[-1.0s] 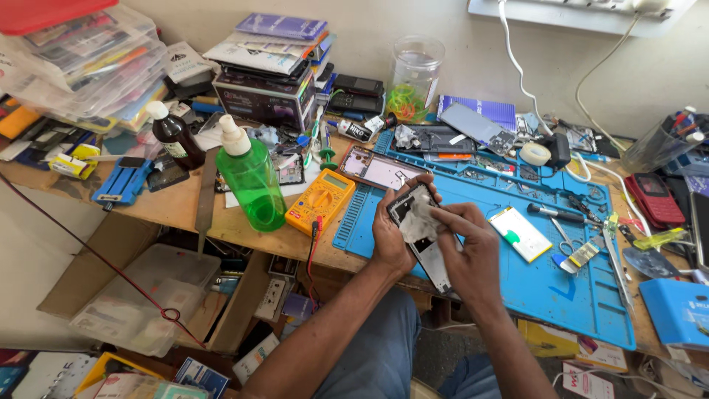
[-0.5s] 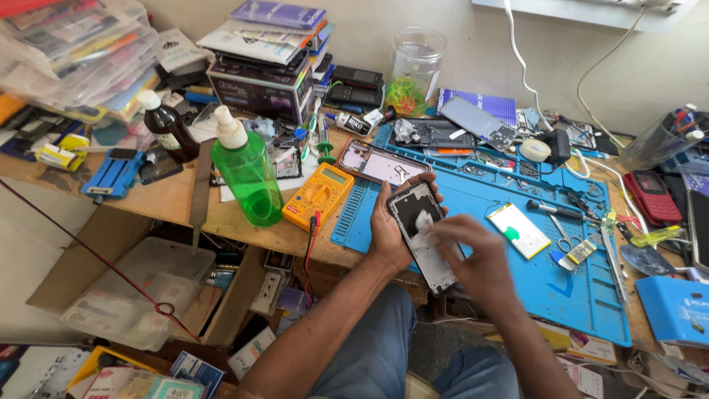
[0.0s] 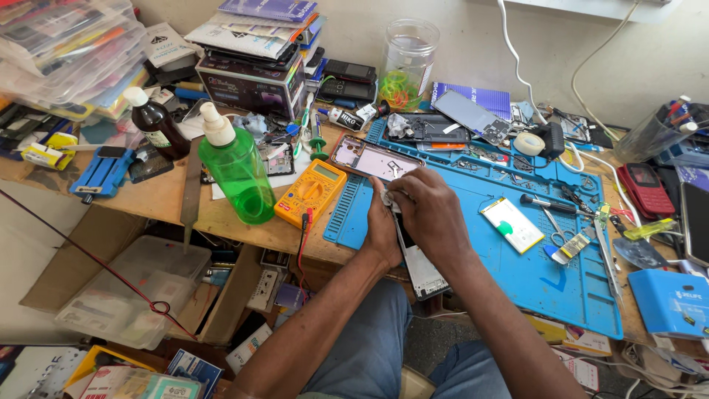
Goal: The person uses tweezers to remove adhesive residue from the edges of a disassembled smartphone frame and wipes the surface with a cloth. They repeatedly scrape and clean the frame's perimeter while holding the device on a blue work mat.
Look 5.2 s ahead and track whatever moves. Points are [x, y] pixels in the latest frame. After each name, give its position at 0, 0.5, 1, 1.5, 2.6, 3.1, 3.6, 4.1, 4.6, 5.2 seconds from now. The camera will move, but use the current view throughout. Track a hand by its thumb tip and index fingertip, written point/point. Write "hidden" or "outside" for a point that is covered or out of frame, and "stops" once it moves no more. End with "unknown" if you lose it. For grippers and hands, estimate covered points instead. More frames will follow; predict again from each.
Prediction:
smartphone frame: [417, 253] [417, 255] [412, 251] [422, 238] [412, 238] [435, 248] [416, 236] [426, 238] stops
small crumpled grey cloth: [391, 199] [394, 192] [391, 202] [429, 208] [524, 228] stops
long metal tweezers: [606, 257] [606, 257] [606, 257] [606, 257] [615, 248] [615, 259] [566, 316] [559, 299] [510, 260] [496, 262]
left hand: [368, 177]/[420, 178] [366, 182]/[417, 176] [362, 180]/[426, 177] [362, 174]/[430, 173] [477, 182]/[460, 219] [451, 276]/[463, 209] [484, 343]/[492, 318] [437, 274]/[439, 220] [416, 265]/[440, 227] [413, 263]/[435, 225]
right hand: [397, 197]/[393, 191] [404, 188]/[407, 182] [397, 206]/[395, 195] [442, 206]/[440, 196] [596, 267]/[601, 254] [613, 292]/[627, 271] [534, 355]/[542, 320] [534, 294]/[534, 280] [480, 247]/[484, 232] [466, 246]/[468, 234]

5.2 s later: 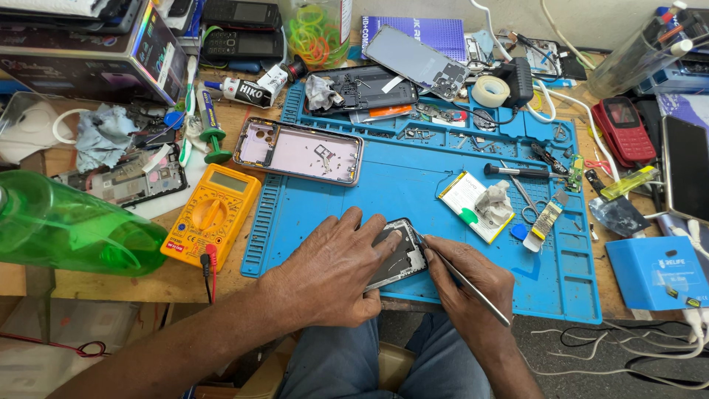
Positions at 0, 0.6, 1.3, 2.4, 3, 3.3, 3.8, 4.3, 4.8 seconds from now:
smartphone frame: [383, 259] [384, 259] [382, 257] [384, 256] [388, 261] outside [420, 355] [436, 358] [426, 357]
long metal tweezers: [465, 283] [465, 280] [463, 272] [463, 274] [561, 246] [551, 229] [553, 250] stops
left hand: [364, 294]/[387, 235] [363, 293]/[385, 236] [361, 294]/[381, 236] [362, 292]/[385, 234] [375, 302]/[395, 219] outside [422, 309]/[424, 281] [451, 299]/[447, 300] [435, 293]/[434, 296]
right hand: [428, 255]/[429, 239] [427, 254]/[428, 236] [429, 251]/[428, 233] [428, 250]/[429, 233] [538, 242]/[552, 205] [556, 250]/[575, 224] [468, 341]/[470, 295] [468, 356]/[474, 315] [458, 350]/[463, 311]

